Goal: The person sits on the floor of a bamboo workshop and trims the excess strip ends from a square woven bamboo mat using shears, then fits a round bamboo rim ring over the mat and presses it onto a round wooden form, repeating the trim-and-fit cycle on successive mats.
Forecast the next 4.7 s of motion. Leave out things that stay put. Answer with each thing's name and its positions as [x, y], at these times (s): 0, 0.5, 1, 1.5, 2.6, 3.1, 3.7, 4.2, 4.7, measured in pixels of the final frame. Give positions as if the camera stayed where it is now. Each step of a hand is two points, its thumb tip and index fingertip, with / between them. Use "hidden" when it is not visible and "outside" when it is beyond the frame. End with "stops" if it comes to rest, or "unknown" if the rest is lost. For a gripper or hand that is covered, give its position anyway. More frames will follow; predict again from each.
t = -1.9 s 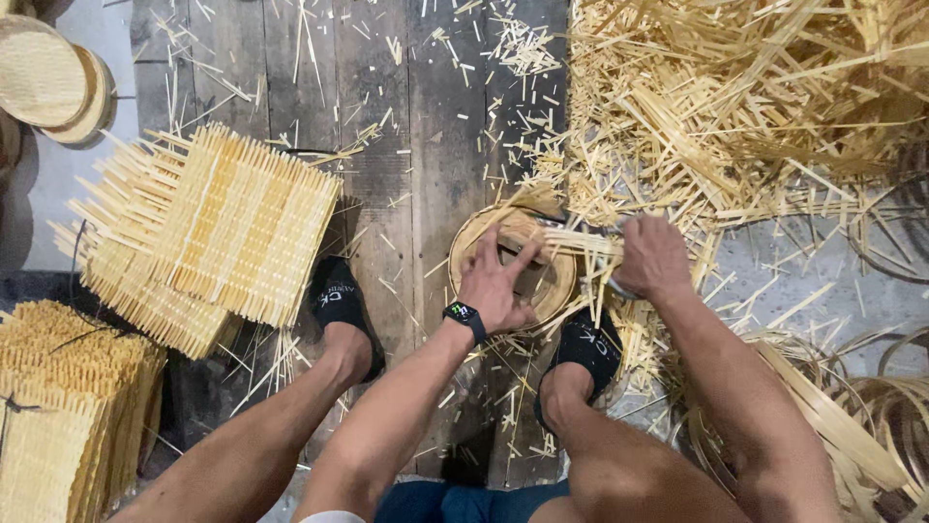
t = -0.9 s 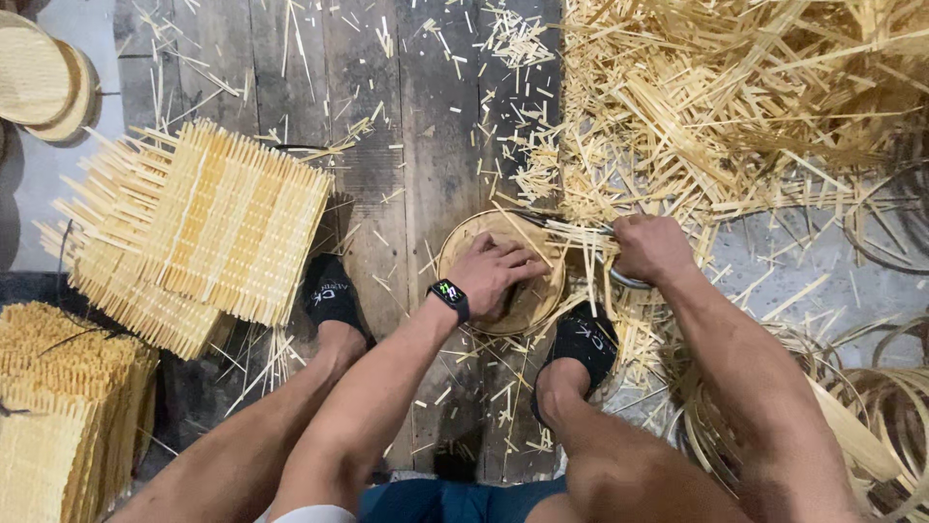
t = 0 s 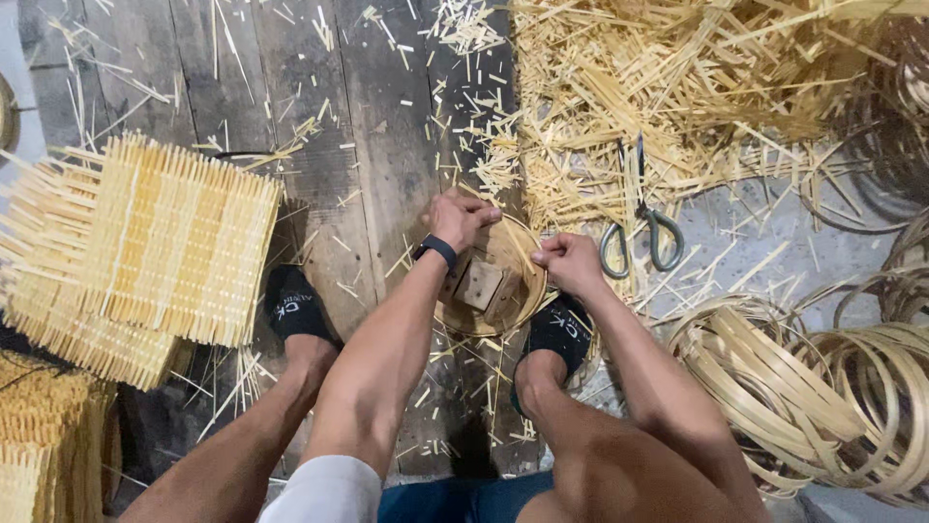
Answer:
round wooden form: [488, 276] [483, 269] [477, 254] [498, 255] [556, 252] [465, 222] stops
round woven bamboo tray: [488, 278] [482, 271] [477, 257] [485, 238] [339, 9] outside stops
woven bamboo mat: [181, 241] [181, 241] [181, 241] [181, 241] [181, 241] [181, 241] [164, 210] [161, 211] [385, 176]
left hand: [497, 213]/[486, 207] [428, 255]/[423, 251] [445, 290]/[449, 287] [447, 279]/[443, 254] [381, 179]/[398, 179] [370, 216]/[358, 205] [269, 262]/[221, 236] [252, 264]/[216, 235] [391, 273]/[405, 250]
right hand: [533, 253]/[539, 250] [537, 279]/[536, 277] [529, 280]/[526, 283] [508, 270]/[538, 233] [598, 260]/[572, 240] [514, 246]/[505, 248] [541, 242]/[529, 242] [540, 244]/[529, 245] [571, 213]/[542, 216]

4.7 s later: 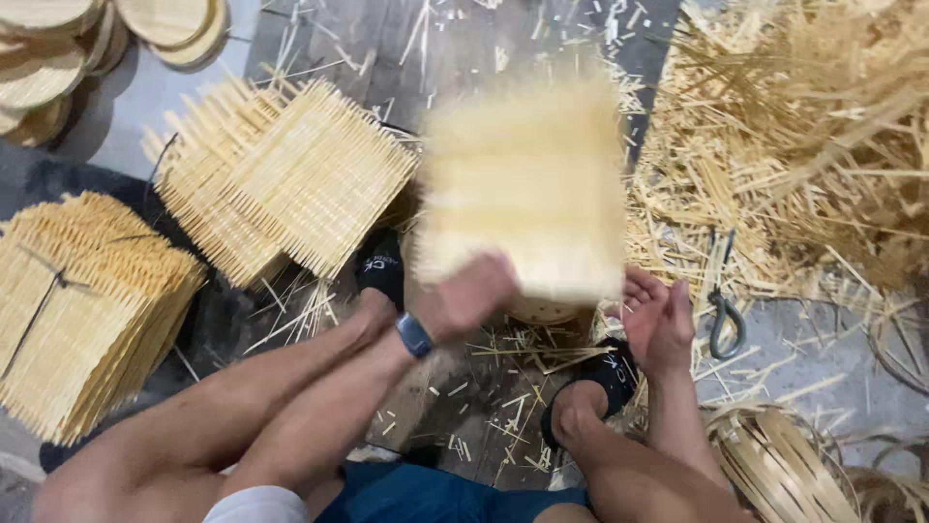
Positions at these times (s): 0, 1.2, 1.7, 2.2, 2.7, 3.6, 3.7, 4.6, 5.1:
woven bamboo mat: [523, 196] [551, 287] stops
bunch of bamboo rim rings: [777, 468] outside outside [856, 383] [842, 379] [844, 369] stops
bamboo rim ring: hidden hidden hidden hidden hidden [788, 383] [800, 418] [658, 427] [599, 428]
left hand: [485, 279]/[506, 263] [417, 242]/[392, 218] [407, 242]/[394, 222] [399, 236]/[386, 216] [411, 228]/[397, 207] [743, 333]/[756, 346] [753, 327]/[769, 338] [613, 271]/[620, 313] [572, 242]/[567, 306]
right hand: [659, 286]/[628, 280] [763, 459]/[784, 468] outside [777, 410]/[793, 397] [795, 412]/[802, 409] [779, 480]/[786, 481] [813, 502]/[817, 502] [650, 327]/[659, 309] [589, 316]/[609, 304]

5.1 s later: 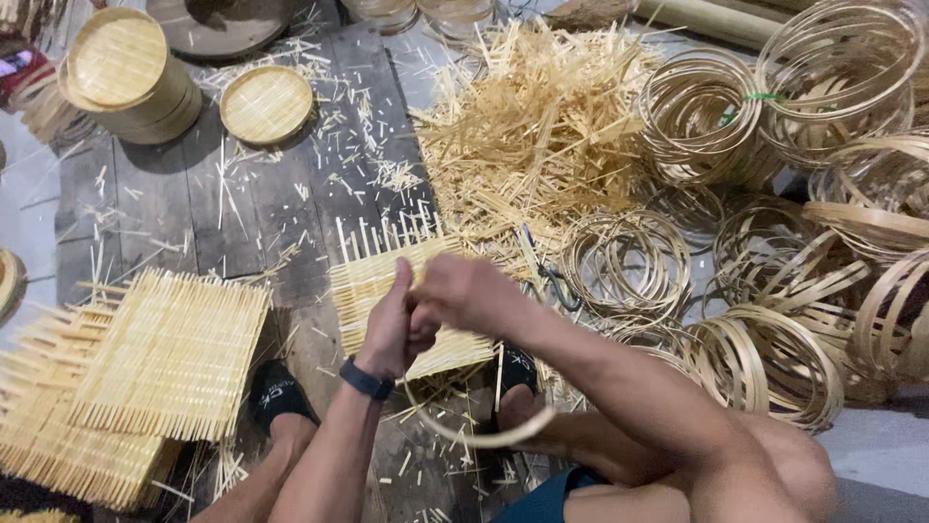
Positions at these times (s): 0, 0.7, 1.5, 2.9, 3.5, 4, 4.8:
woven bamboo mat: [406, 308] [406, 308] [406, 308] [403, 288] [402, 297] [405, 301] [428, 276]
bamboo rim ring: [479, 375] [422, 319] [414, 310] [422, 307] [417, 314] [416, 317] [436, 292]
left hand: [389, 263]/[411, 307] [345, 252]/[340, 278] [357, 324]/[350, 319] [389, 287]/[380, 276] [395, 265]/[399, 269] [386, 264]/[386, 275] [415, 312]/[406, 288]
right hand: [424, 302]/[432, 287] [478, 236]/[480, 264] [461, 290]/[463, 278] [409, 374]/[404, 316] [415, 264]/[412, 259] [400, 246]/[404, 263] [556, 304]/[565, 301]

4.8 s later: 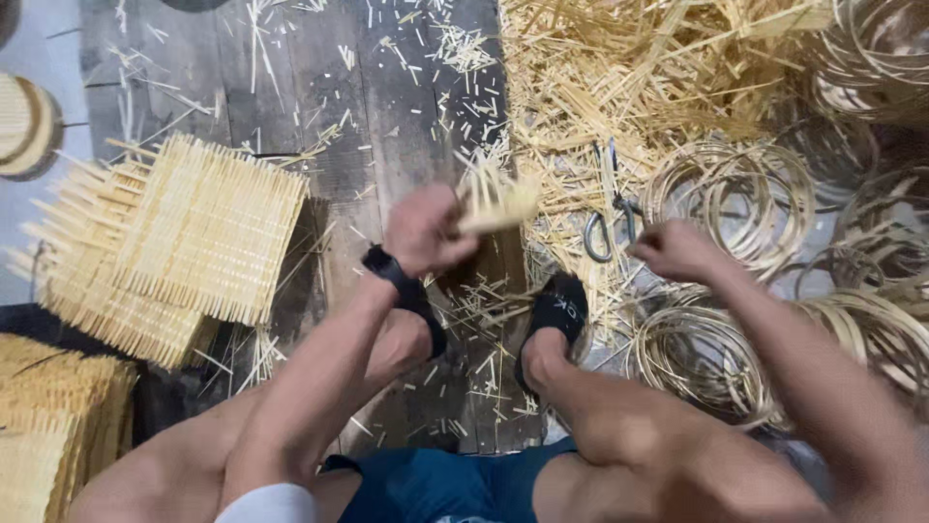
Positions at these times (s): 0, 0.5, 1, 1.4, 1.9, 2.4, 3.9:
metal shears: [614, 203] [611, 229] [606, 229] [535, 237] [547, 243] [536, 218] [534, 214]
round wooden form: hidden [446, 221] [465, 237] [463, 235] [466, 234] [474, 242] [475, 243]
woven bamboo mat: [491, 203] [443, 221] [461, 235] [460, 233] [463, 233] [472, 241] [473, 238]
left hand: [466, 233]/[460, 203] [464, 264]/[413, 216] [491, 256]/[467, 192] [492, 269]/[468, 194] [506, 247]/[469, 197] [505, 265]/[483, 207] [509, 266]/[485, 213]
right hand: [629, 247]/[640, 244] [607, 251]/[622, 243] [592, 256]/[591, 263] [529, 262]/[544, 285] [551, 260]/[587, 244] [559, 239]/[581, 222] [551, 232]/[580, 222]

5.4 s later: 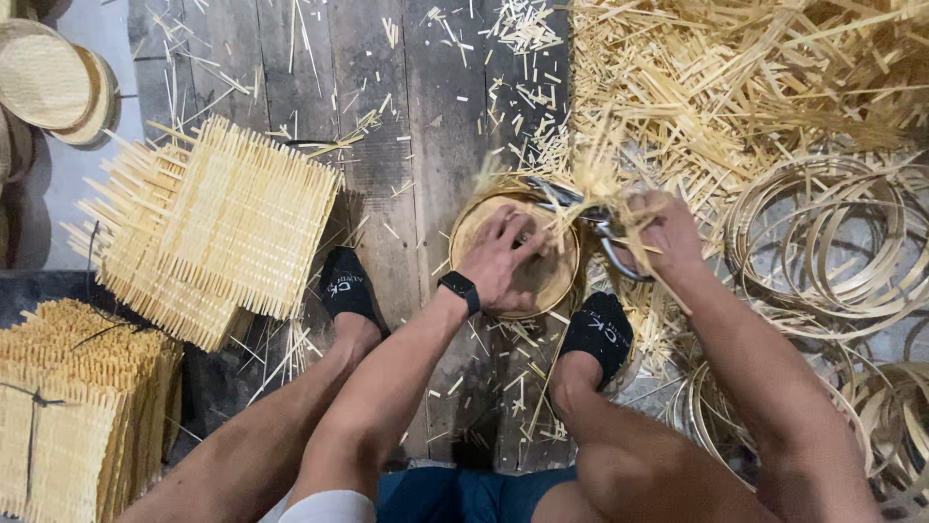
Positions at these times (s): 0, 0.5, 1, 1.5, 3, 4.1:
metal shears: [592, 215] [594, 232] [621, 234] [650, 223] [648, 197] [648, 197]
round wooden form: [515, 254] [518, 252] [511, 252] [510, 258] [520, 266] [557, 242]
woven bamboo mat: [514, 253] [517, 251] [510, 251] [509, 258] [520, 267] [546, 225]
bamboo rim ring: hidden hidden hidden hidden [520, 266] [546, 227]
left hand: [526, 298]/[544, 233] [557, 264]/[511, 215] [533, 296]/[535, 231] [520, 298]/[540, 248] [472, 254]/[459, 248] [529, 263]/[514, 222]
right hand: [631, 236]/[648, 230] [633, 218]/[641, 224] [634, 231]/[645, 232] [667, 212]/[677, 219] [577, 277]/[578, 283] [556, 259]/[550, 229]

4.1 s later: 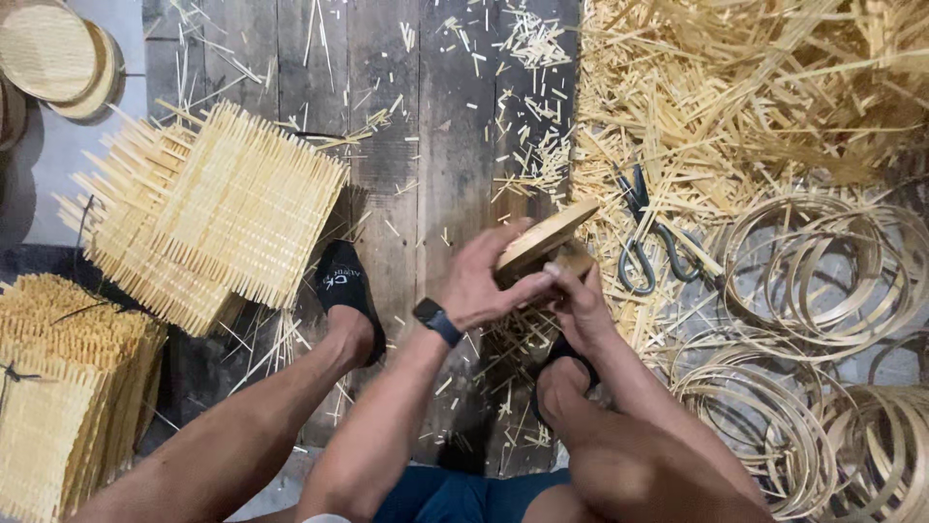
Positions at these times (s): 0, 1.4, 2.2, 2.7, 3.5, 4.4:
round wooden form: [555, 253] [595, 262] [499, 238] [500, 233] [500, 233] hidden
woven bamboo mat: [546, 235] outside hidden hidden hidden hidden
woven bamboo mat: [250, 205] [250, 205] [242, 186] [226, 183] [185, 119] [486, 253]
bamboo rim ring: [546, 237] outside hidden hidden hidden hidden
left hand: [528, 270]/[516, 230] [473, 184]/[483, 192] [313, 226]/[292, 214] [283, 213]/[256, 194] [296, 220]/[281, 180] [420, 258]/[417, 249]
right hand: [554, 268]/[548, 240] [638, 288]/[624, 245] [561, 257]/[555, 258] [582, 260]/[566, 262] [598, 253]/[578, 253] [554, 266]/[566, 256]

